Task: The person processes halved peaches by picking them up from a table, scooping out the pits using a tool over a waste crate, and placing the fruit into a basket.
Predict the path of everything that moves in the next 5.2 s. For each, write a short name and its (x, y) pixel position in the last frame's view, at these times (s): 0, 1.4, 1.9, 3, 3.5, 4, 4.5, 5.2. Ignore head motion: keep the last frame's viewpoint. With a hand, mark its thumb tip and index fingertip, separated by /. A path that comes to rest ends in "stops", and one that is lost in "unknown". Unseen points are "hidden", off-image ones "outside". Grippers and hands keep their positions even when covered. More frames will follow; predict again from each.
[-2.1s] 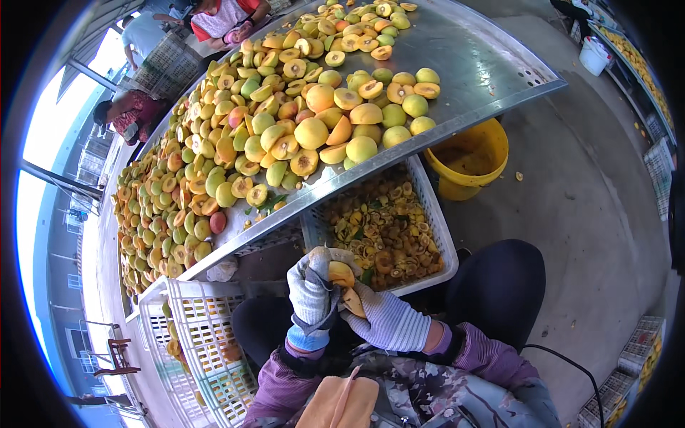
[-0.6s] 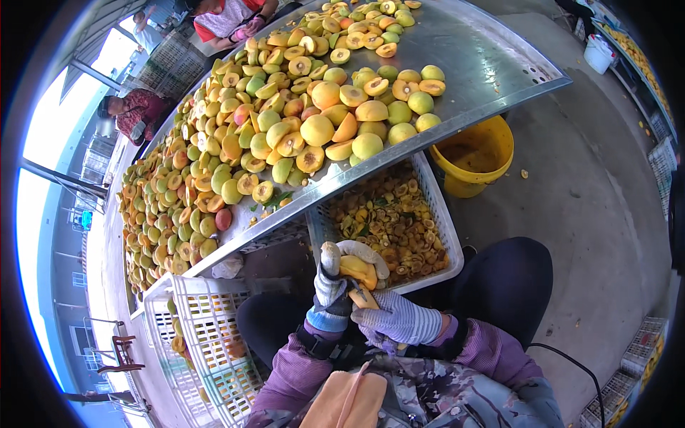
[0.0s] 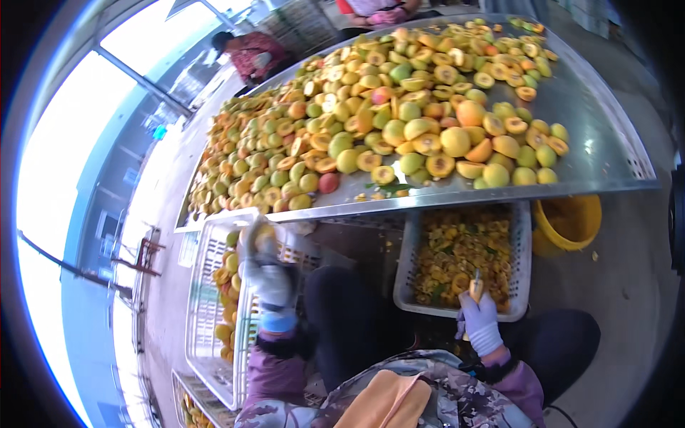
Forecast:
wooden-handled pitting tool: (475, 291) (438, 284) (429, 293) (436, 305) (440, 310) (465, 290) (482, 309) (456, 284)
greenish-yellow peach half: (383, 174) (413, 257) (421, 279) (443, 280) (454, 284) hidden hidden hidden
yellow peach half: (369, 160) (369, 160) (369, 160) (369, 160) (369, 160) (369, 160) (369, 160) (367, 185)
left hand: (270, 237)/(258, 221) (391, 228)/(425, 238) (399, 246)/(437, 267) (440, 255)/(455, 283) (461, 278)/(453, 296) (310, 243)/(312, 226) (281, 201)/(272, 186) (372, 181)/(374, 174)
right hand: (458, 298)/(459, 302) (433, 294)/(449, 283) (426, 308)/(442, 292) (424, 318)/(426, 330) (426, 317)/(428, 329) (456, 305)/(467, 299) (483, 314)/(492, 305) (453, 296)/(463, 283)

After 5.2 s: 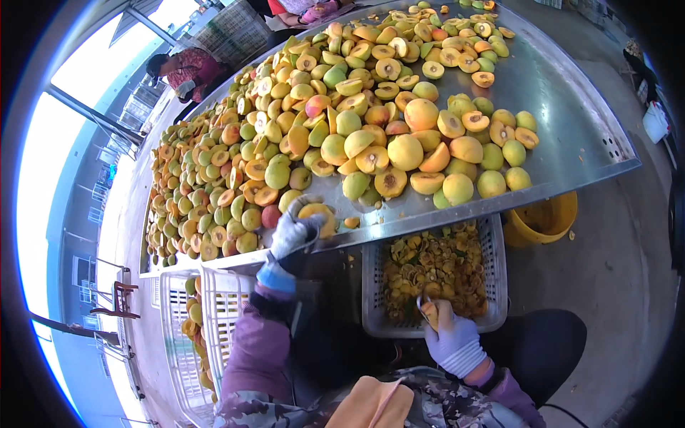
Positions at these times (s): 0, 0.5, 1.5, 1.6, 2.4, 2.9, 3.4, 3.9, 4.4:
wooden-handled pitting tool: (429, 312) (410, 325) (402, 361) (404, 357) (437, 316) (425, 313) (408, 326) (401, 340) (405, 351)
yellow peach half: (317, 219) (393, 328) (407, 361) (409, 355) hidden hidden hidden hidden hidden
green-skinned peach half: (356, 185) (356, 185) (356, 185) (356, 185) (356, 185) (359, 241) (395, 324) (398, 335) (411, 340)
left hand: (320, 216)/(322, 204) (368, 298)/(407, 291) (403, 323)/(423, 334) (400, 321)/(425, 330) (331, 204)/(319, 179) (358, 243)/(358, 223) (372, 308)/(401, 294) (368, 317)/(406, 313) (393, 318)/(422, 329)
right hand: (428, 324)/(437, 311) (412, 337)/(423, 326) (390, 375)/(395, 371) (391, 375)/(396, 376) (440, 325)/(446, 318) (423, 321)/(434, 311) (408, 339)/(419, 323) (392, 354)/(401, 335) (394, 369)/(398, 374)

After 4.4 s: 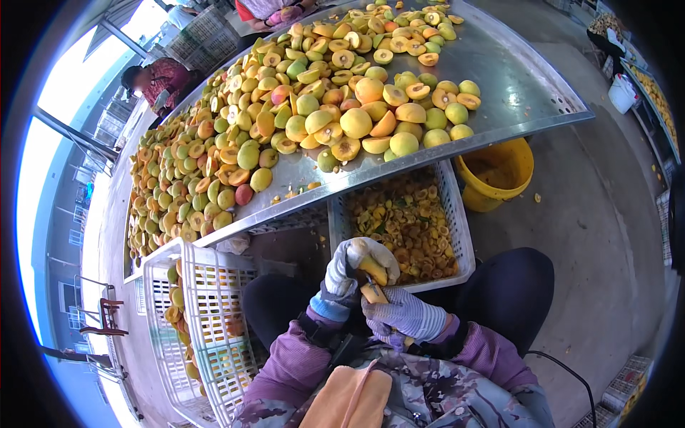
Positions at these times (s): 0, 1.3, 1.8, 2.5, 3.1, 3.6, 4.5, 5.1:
wooden-handled pitting tool: (372, 292) (402, 274) (376, 263) (368, 288) (375, 295) (378, 296) (406, 272) (400, 253)
small green-skinned peach half: (327, 160) (317, 163) (351, 241) (363, 268) (363, 263) (363, 259) hidden hidden
yellow peach half with pale pit: (329, 133) (329, 133) (329, 133) (329, 133) (329, 133) (329, 133) (336, 131) (348, 200)
left hand: (351, 246)/(385, 264) (320, 171)/(308, 154) (322, 222)/(360, 222) (349, 242)/(368, 257) (379, 243)/(373, 257) (322, 215)/(374, 236) (323, 142)/(324, 153) (323, 200)/(339, 194)
right hand: (364, 311)/(370, 319) (408, 283)/(414, 274) (379, 274)/(388, 260) (364, 301)/(373, 282) (358, 302)/(359, 289) (376, 319)/(379, 322) (405, 284)/(415, 272) (396, 266)/(409, 254)

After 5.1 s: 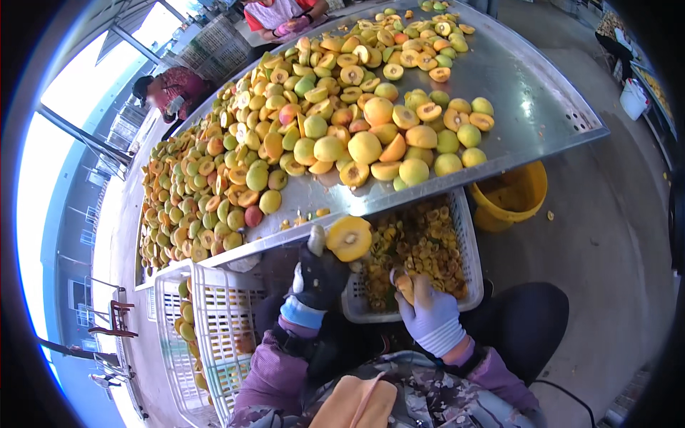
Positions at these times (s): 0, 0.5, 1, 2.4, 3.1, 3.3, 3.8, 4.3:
wooden-handled pitting tool: (404, 286) (389, 292) (385, 303) (386, 322) (409, 302) (411, 298) (431, 288) (397, 295)
yellow peach half with pale pit: (349, 238) (369, 292) (376, 294) (387, 309) (283, 289) hidden hidden hidden
orange peach half with dark pit: (354, 173) (354, 173) (354, 173) (354, 173) (354, 173) (354, 173) (350, 174) (338, 257)
left hand: (324, 235)/(342, 225) (360, 277)/(375, 259) (351, 274)/(381, 264) (375, 277)/(401, 293) (257, 291)/(269, 263) (165, 299)/(148, 291) (347, 173)/(327, 171) (317, 240)/(344, 231)
right hand: (399, 299)/(413, 287) (393, 308)/(404, 290) (381, 315)/(394, 297) (371, 340)/(374, 340) (399, 311)/(401, 317) (401, 301)/(404, 306) (415, 294)/(418, 299) (389, 306)/(403, 293)

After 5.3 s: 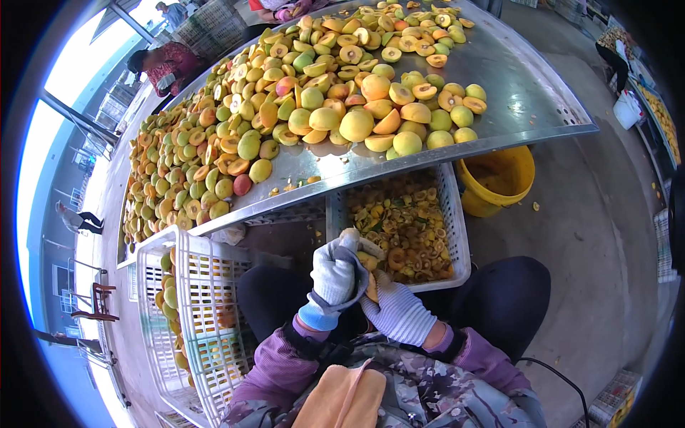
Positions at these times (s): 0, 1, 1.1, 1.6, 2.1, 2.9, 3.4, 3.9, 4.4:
wooden-handled pitting tool: (370, 286) (406, 275) (409, 271) (423, 259) (396, 262) (368, 277) (370, 276) (368, 280) (376, 277)
large yellow peach half: (356, 125) (356, 125) (356, 125) (358, 124) (319, 195) (350, 268) (354, 264) (351, 270) (367, 260)
left hand: (348, 232)/(375, 252) (160, 277)/(148, 268) (151, 266)/(132, 255) (346, 145)/(356, 115) (289, 187)/(331, 177) (329, 236)/(366, 248) (355, 270)/(350, 245) (346, 254)/(360, 250) (346, 238)/(369, 234)
right hand: (363, 297)/(371, 276) (396, 275)/(397, 281) (399, 272)/(399, 279) (409, 266)/(410, 274) (387, 274)/(399, 260) (370, 290)/(380, 273) (370, 289)/(382, 271) (370, 294)/(383, 275) (370, 288)/(378, 275)

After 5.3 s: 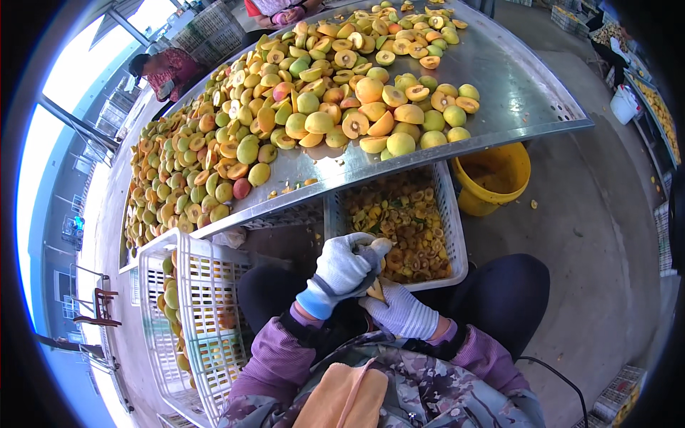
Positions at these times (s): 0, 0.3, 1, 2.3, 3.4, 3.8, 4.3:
wooden-handled pitting tool: (375, 289) (370, 288) (409, 276) (393, 252) (376, 269) (377, 268) (370, 274)
yellow peach half: (319, 122) (319, 122) (319, 122) (356, 241) (352, 254) (353, 258) (351, 262)
left hand: (383, 245)/(381, 252) (347, 238)/(384, 249) (144, 257)/(129, 240) (337, 251)/(351, 213) (318, 238)/(353, 229) (325, 243)/(358, 232) (327, 245)/(356, 239)
right hand: (360, 301)/(361, 291) (360, 304)/(367, 311) (407, 286)/(413, 274) (378, 267)/(388, 255) (378, 281)/(385, 265) (381, 281)/(388, 266) (369, 292)/(379, 270)

